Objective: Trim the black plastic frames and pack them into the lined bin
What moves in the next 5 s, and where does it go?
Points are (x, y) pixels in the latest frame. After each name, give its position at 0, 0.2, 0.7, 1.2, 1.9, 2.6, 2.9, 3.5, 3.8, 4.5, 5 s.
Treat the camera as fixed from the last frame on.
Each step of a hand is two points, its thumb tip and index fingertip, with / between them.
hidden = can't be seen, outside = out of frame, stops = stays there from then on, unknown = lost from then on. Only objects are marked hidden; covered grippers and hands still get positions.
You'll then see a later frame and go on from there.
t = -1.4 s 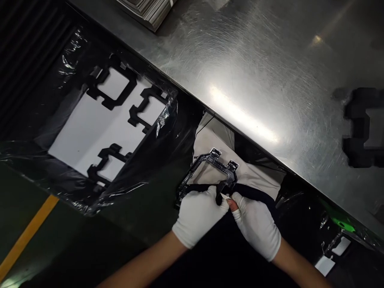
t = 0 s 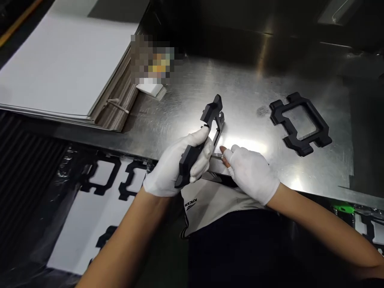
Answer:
black plastic frame: (201, 140) (203, 141) (182, 150) (165, 172) (130, 198) (160, 198) (150, 211) (150, 219) (150, 220) (152, 217) (146, 217)
slim metal utility knife: (220, 157) (220, 153) (234, 135) (247, 141) stops
white sponge block: (150, 87) (150, 87) (150, 87) (150, 87) (141, 87) (175, 165) (135, 205) (130, 193) (125, 207) (127, 194) (119, 197)
left hand: (205, 127)/(207, 157) (208, 128)/(209, 158) (168, 135)/(164, 169) unknown
right hand: (226, 160)/(225, 154) (228, 152)/(229, 150) (239, 139)/(240, 134) (210, 152)/(188, 157) (150, 102)/(146, 89) (172, 174)/(172, 156) (152, 205)/(120, 197) (148, 206)/(113, 200) (143, 209)/(110, 202) (146, 209)/(110, 204) (133, 207)/(105, 193)

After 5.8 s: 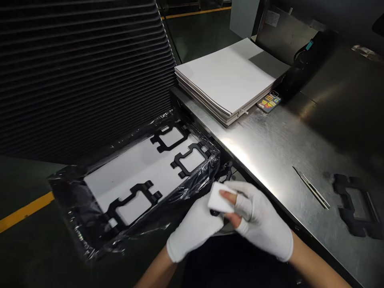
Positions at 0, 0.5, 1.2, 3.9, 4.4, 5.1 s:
black plastic frame: (222, 186) (218, 198) (216, 199) hidden (145, 178) (145, 178)
black plastic frame: (358, 206) (358, 206) (358, 206) (354, 191) (245, 213) (246, 226)
slim metal utility knife: (312, 188) (312, 188) (312, 188) (312, 188) (292, 174) (247, 240)
white sponge block: (221, 198) (220, 189) (222, 183) (252, 113) stops
left hand: (224, 218)/(226, 209) (222, 215)/(222, 211) (219, 212)/(219, 209) (293, 207)/(286, 205) (240, 208)/(230, 224) (249, 256)/(246, 243)
right hand: (227, 209)/(218, 186) (226, 206)/(214, 184) (227, 200)/(215, 180) (333, 201)/(340, 198) (297, 180)/(298, 180) (251, 240)/(247, 253)

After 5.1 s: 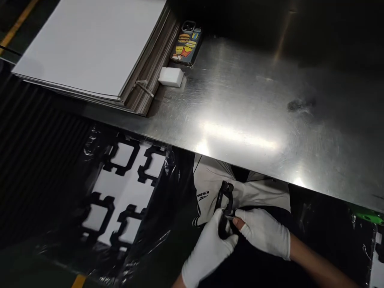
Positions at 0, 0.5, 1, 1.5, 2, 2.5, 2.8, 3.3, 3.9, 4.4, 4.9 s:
black plastic frame: (225, 208) (221, 205) (222, 202) (221, 201) (226, 203) (220, 205) (219, 204) (218, 206) (220, 218) (221, 209) (217, 204)
slim metal utility knife: (232, 218) (225, 220) (225, 218) (226, 213) (245, 217) (241, 224) (240, 222) (249, 216) (258, 216) (256, 224) (257, 217)
left hand: (235, 234)/(231, 221) (232, 223)/(233, 213) (233, 223)/(233, 223) (234, 220)/(231, 225) (237, 228)/(235, 220) (237, 224)/(229, 225) (235, 221)/(228, 228) (237, 216)/(227, 227) (204, 205)/(229, 226) (241, 223)/(231, 224) (246, 218)/(230, 218)
right hand: (233, 218)/(236, 228) (227, 220)/(230, 230) (225, 217)/(225, 223) (227, 215)/(224, 219) (245, 217)/(256, 231) (244, 224)/(249, 232) (242, 224)/(250, 233) (249, 217)/(256, 232) (255, 216)/(259, 226) (250, 225)/(251, 233) (252, 218)/(250, 221)

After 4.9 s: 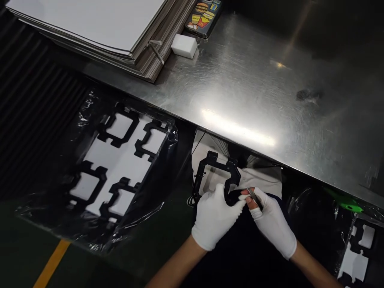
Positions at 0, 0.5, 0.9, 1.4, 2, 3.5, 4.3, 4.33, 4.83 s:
black plastic frame: (216, 179) (216, 180) (215, 181) (215, 181) (214, 181) (308, 105) (309, 108) (309, 108) (312, 103)
slim metal utility knife: (252, 196) (238, 191) (237, 191) (237, 191) (238, 189) (276, 133) (279, 131) (279, 131) (302, 125)
left hand: (241, 198)/(225, 197) (233, 196)/(224, 197) (231, 195)/(224, 198) (230, 195)/(225, 198) (235, 196)/(223, 197) (320, 109)/(294, 126) (313, 117)/(294, 131) (314, 116)/(294, 132) (316, 105)/(295, 121)
right hand: (247, 196)/(244, 200) (243, 195)/(244, 204) (241, 194)/(245, 203) (241, 194)/(245, 203) (248, 192)/(249, 200) (279, 139)/(277, 140) (281, 144)/(279, 141) (281, 145)/(279, 141) (306, 133)/(298, 139)

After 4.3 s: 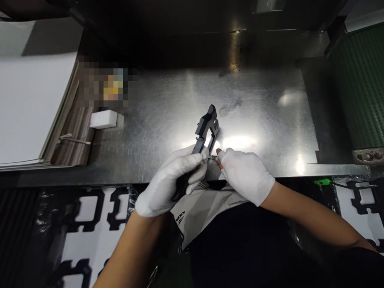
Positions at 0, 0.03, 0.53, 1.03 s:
black plastic frame: (201, 146) (201, 146) (197, 143) (176, 162)
slim metal utility knife: (214, 158) (214, 158) (229, 143) (252, 141)
left hand: (203, 155)/(203, 169) (203, 154)/(203, 169) (191, 150)/(197, 160) (113, 191)/(148, 195)
right hand: (225, 165)/(226, 160) (226, 166)/(226, 160) (240, 146)/(241, 151) (220, 146)/(207, 140)

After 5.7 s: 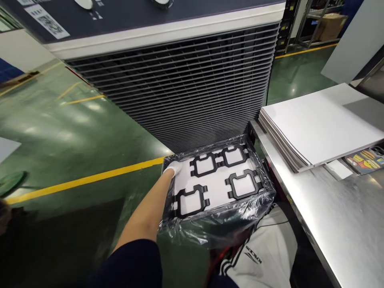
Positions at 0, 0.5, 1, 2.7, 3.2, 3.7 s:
black plastic frame: (205, 166) (206, 164) (189, 167) hidden hidden hidden
white cardboard sheet: (324, 122) (324, 122) (324, 122) (203, 184) (206, 180) (207, 179)

